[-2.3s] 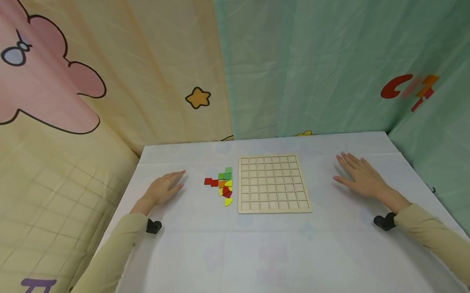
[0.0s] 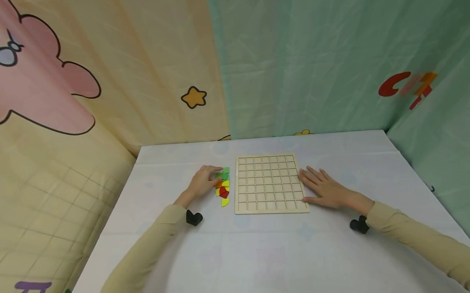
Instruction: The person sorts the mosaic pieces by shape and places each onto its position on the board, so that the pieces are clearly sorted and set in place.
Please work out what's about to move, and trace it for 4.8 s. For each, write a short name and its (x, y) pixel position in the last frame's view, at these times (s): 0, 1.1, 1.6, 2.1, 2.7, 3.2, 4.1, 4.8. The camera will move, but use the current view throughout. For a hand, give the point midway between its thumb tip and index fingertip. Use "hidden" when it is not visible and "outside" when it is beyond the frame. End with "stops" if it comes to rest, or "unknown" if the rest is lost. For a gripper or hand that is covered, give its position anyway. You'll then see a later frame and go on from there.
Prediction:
green square tile: (225, 176) (225, 176) (225, 176) (225, 176) (225, 177) (225, 177) (225, 173) (244, 169)
left hand: (221, 174) (224, 175) (224, 176) (223, 177) (223, 177) (223, 178) (224, 174) (243, 171)

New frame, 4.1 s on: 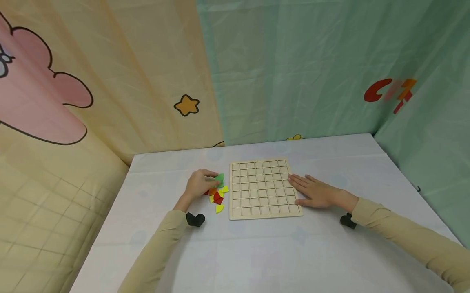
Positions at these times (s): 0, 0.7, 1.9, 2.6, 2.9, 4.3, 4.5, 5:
green square tile: (219, 179) (238, 174) (261, 168) (274, 163) (276, 162) (282, 162) stops
left hand: (218, 180) (236, 176) (262, 170) (274, 164) (276, 163) (281, 162) stops

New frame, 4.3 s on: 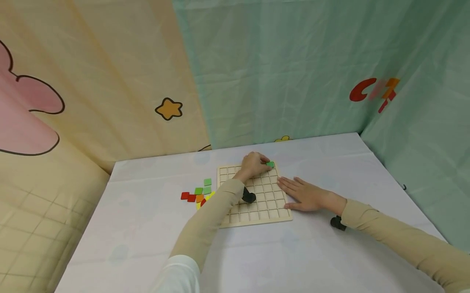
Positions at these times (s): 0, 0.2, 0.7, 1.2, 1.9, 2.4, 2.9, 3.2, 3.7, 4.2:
left hand: (270, 164) (270, 164) (270, 164) (270, 165) (271, 165) (270, 164) (266, 161) (265, 161) (260, 163) (250, 168)

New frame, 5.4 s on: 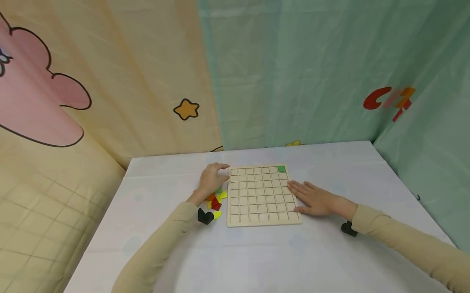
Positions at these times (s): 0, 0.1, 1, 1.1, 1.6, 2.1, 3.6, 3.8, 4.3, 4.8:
light green square tile: (219, 181) (219, 181) (219, 181) (219, 181) (219, 181) (219, 181) (219, 181) (220, 180) (226, 178) (240, 177)
left hand: (228, 171) (225, 171) (216, 178) (215, 179) (217, 181) (217, 183) (218, 183) (219, 182) (226, 179) (239, 179)

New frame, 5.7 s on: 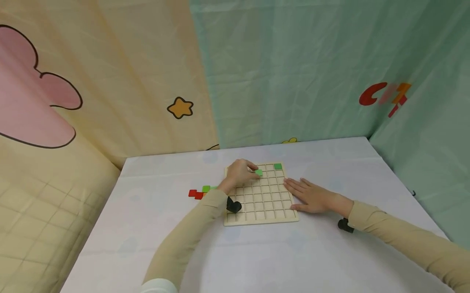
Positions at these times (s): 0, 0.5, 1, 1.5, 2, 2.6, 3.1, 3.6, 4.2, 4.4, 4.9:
light green square tile: (258, 173) (265, 168) (269, 166) stops
left hand: (258, 174) (265, 169) (269, 167) (270, 166) (270, 166) (269, 166) (270, 167) (268, 165) (266, 166) (264, 166) (255, 167)

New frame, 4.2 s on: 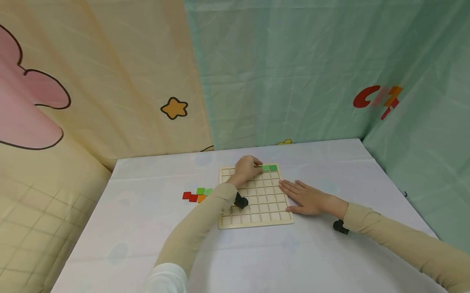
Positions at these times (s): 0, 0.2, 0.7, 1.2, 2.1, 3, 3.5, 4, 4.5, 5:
left hand: (262, 167) (259, 167) (251, 169) (237, 171) (211, 180) (188, 188) (185, 193) stops

